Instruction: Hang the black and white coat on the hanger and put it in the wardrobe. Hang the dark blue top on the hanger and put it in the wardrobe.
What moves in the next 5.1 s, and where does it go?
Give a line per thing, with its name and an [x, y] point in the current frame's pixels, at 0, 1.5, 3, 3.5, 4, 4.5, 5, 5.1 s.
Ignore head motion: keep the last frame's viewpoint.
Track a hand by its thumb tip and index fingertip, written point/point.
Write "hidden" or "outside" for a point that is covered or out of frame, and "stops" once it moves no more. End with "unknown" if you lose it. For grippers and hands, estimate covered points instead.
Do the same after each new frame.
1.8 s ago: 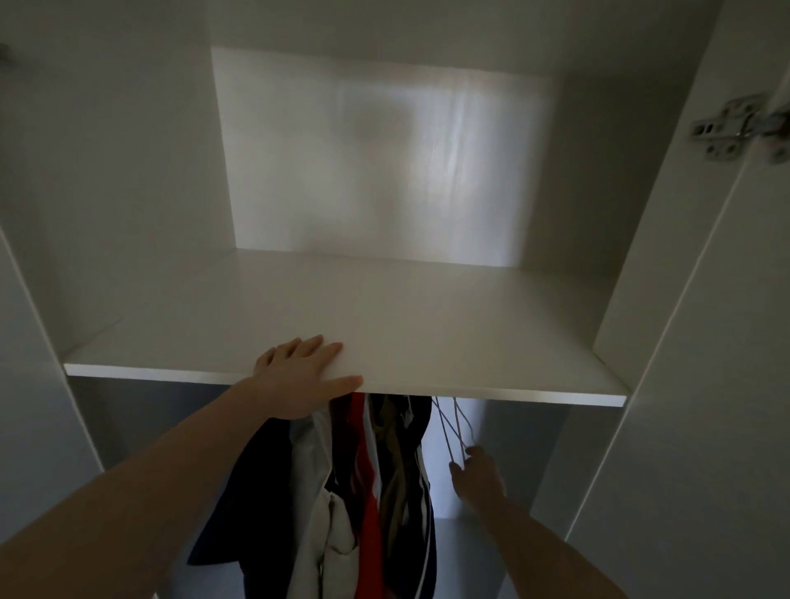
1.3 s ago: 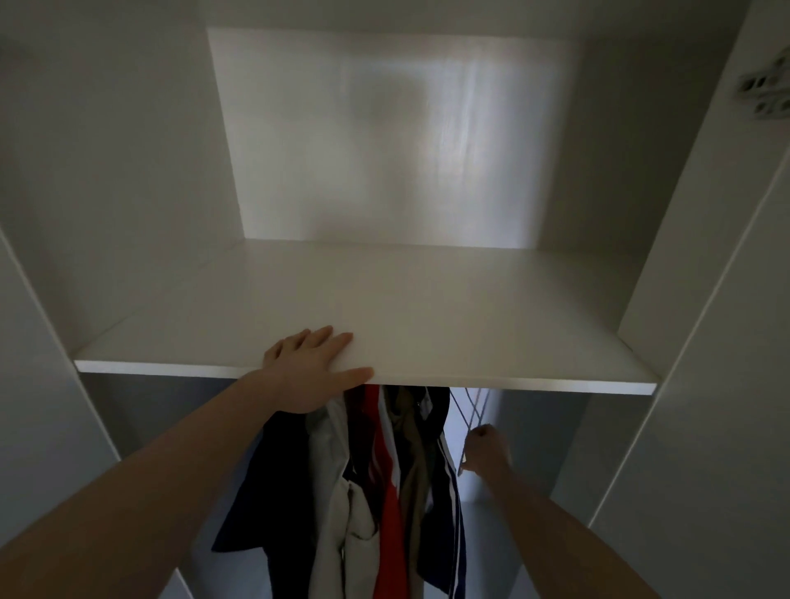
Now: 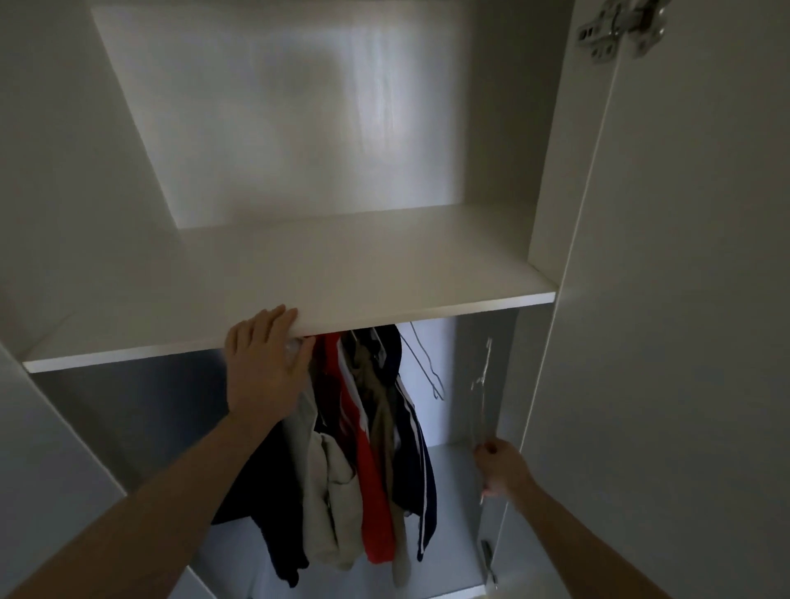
left hand: [307, 340]/[291, 315] outside unknown

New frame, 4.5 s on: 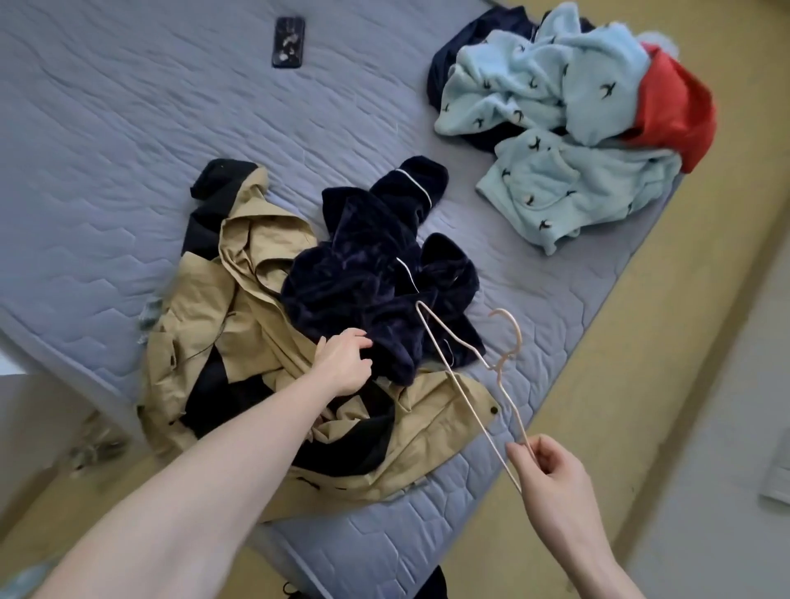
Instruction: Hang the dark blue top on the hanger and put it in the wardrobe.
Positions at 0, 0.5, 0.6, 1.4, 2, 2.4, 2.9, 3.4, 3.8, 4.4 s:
copper wire hanger: [479, 380] [548, 431] [554, 464] hidden hidden hidden hidden hidden hidden hidden
dark blue velvet top: [377, 282] [376, 325] [369, 405] hidden hidden hidden hidden hidden hidden hidden
left hand: [370, 358]/[370, 341] [271, 466]/[294, 443] outside unknown
right hand: [510, 446]/[535, 478] [536, 573]/[613, 576] outside unknown

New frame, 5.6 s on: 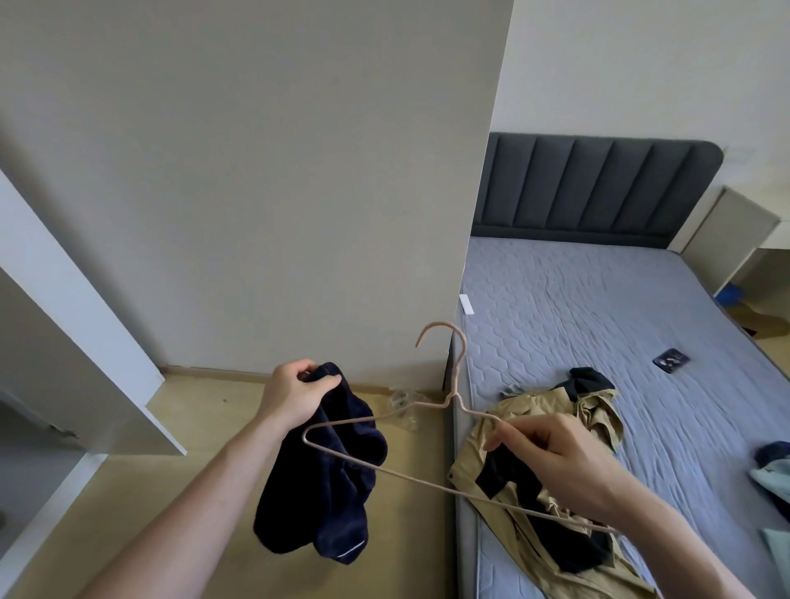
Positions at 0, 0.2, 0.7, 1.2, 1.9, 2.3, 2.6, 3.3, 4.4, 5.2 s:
copper wire hanger: [451, 438] [470, 429] [465, 432] [438, 432] [451, 426] [459, 372] [457, 363] [419, 353] [465, 313] [387, 288]
dark blue velvet top: [321, 469] [348, 476] [377, 486] [383, 478] [379, 462] [361, 454] [364, 447] [410, 444] [445, 412] [433, 392]
left hand: [339, 377]/[322, 388] [338, 384]/[323, 394] [392, 372]/[375, 384] [409, 374]/[416, 378] [395, 383]/[405, 384] [397, 344]/[403, 351] [391, 333]/[396, 340] [364, 367]/[346, 376] [422, 348]/[411, 365] [361, 307]/[368, 319]
right hand: [497, 420]/[488, 448] [522, 415]/[505, 439] [507, 429]/[492, 459] [470, 435]/[457, 474] [485, 436]/[477, 446] [458, 470]/[462, 435] [443, 489]/[444, 480] [551, 421]/[559, 411] [545, 372]/[551, 332] [493, 342]/[503, 357]

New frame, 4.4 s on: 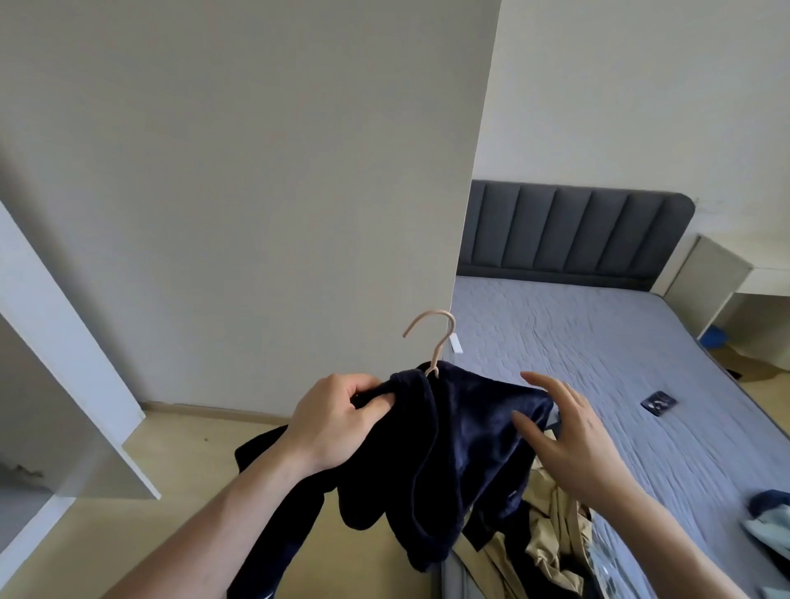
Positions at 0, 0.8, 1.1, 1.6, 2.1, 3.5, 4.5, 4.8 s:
copper wire hanger: [434, 358] [363, 332] [233, 339] outside outside outside hidden hidden
dark blue velvet top: [413, 457] [404, 437] [301, 426] outside outside outside outside outside
left hand: [392, 392]/[383, 408] [336, 351]/[344, 362] [236, 373]/[206, 339] outside outside outside outside outside
right hand: [513, 417]/[518, 378] [466, 386]/[475, 401] [361, 388]/[378, 401] [69, 420]/[91, 430] outside outside outside outside

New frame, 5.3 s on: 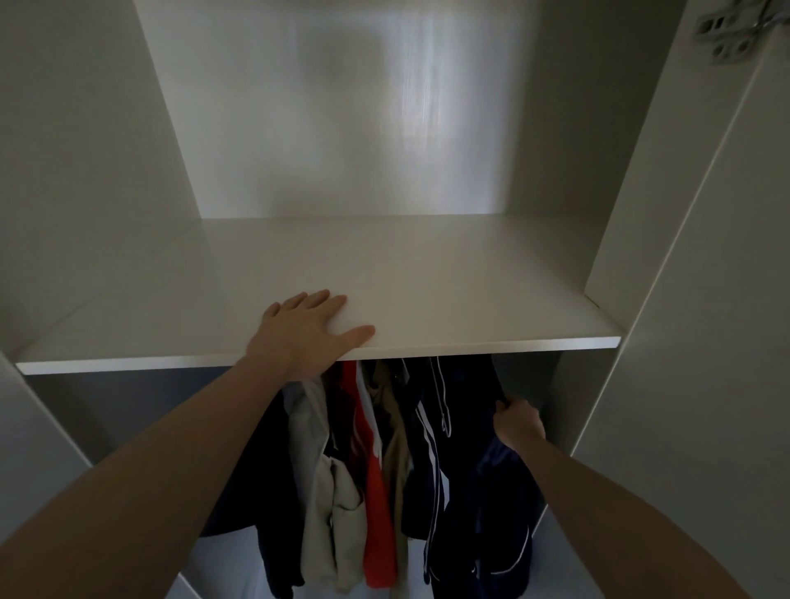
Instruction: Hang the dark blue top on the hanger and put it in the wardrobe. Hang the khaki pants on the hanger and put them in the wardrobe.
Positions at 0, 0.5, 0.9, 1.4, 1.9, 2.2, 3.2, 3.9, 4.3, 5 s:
silver wire hanger: [441, 398] [441, 398] [447, 388] [445, 385] [457, 413] [469, 459] outside hidden hidden hidden
left hand: [367, 327]/[341, 290] [367, 327]/[341, 289] [367, 328]/[341, 291] [368, 326]/[343, 290] [365, 325]/[342, 297] [356, 329]/[345, 304] [348, 467]/[355, 405] unknown
right hand: [501, 403]/[500, 411] [476, 415]/[476, 400] [463, 409]/[464, 403] [459, 393]/[451, 402] [482, 452]/[478, 463] [505, 531]/[494, 539] outside unknown

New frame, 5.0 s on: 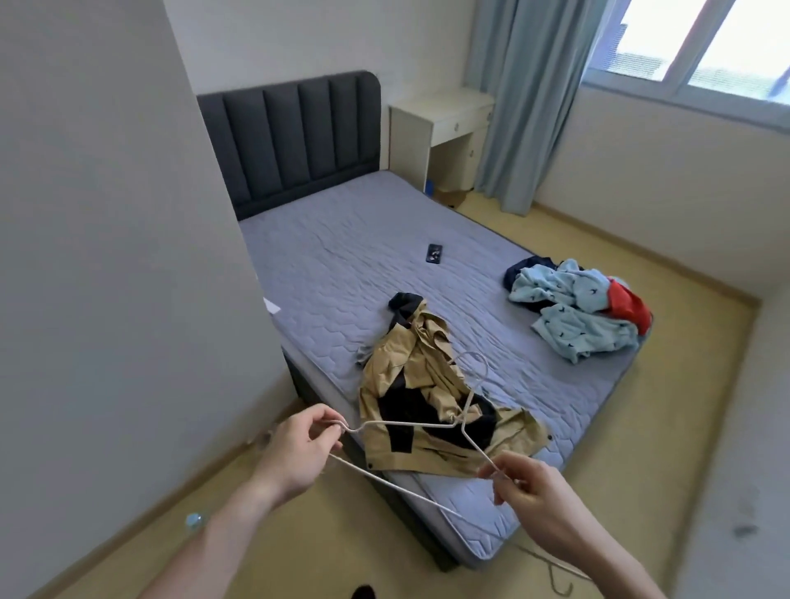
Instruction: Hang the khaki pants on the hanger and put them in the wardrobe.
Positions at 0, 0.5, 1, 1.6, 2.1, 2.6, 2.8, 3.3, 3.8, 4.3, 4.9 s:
silver wire hanger: [451, 459] [548, 368] [559, 358] [531, 391] [526, 335] [527, 309] [527, 299] [593, 201] [548, 207] [533, 245] [463, 313]
khaki and black garment: [426, 395] [426, 395] [426, 395] [426, 386] [448, 351] [468, 292] [470, 260] [474, 315] [486, 344] [468, 353] [454, 413]
left hand: [335, 427]/[345, 429] [436, 383]/[434, 381] [473, 390]/[469, 392] [469, 424]/[467, 423] [461, 333]/[466, 326] [483, 189]/[480, 183] [507, 127]/[498, 119] [468, 184]/[428, 180] [553, 369]/[500, 350] [451, 396]/[448, 406] [454, 522]/[433, 499]
right hand: [492, 470]/[478, 476] [577, 399]/[567, 392] [572, 369]/[565, 365] [542, 416]/[537, 411] [522, 357]/[528, 352] [509, 338]/[521, 317] [512, 335]/[519, 316] [548, 264]/[571, 262] [530, 263]/[553, 261] [522, 271]/[533, 273] [475, 357]/[508, 349]

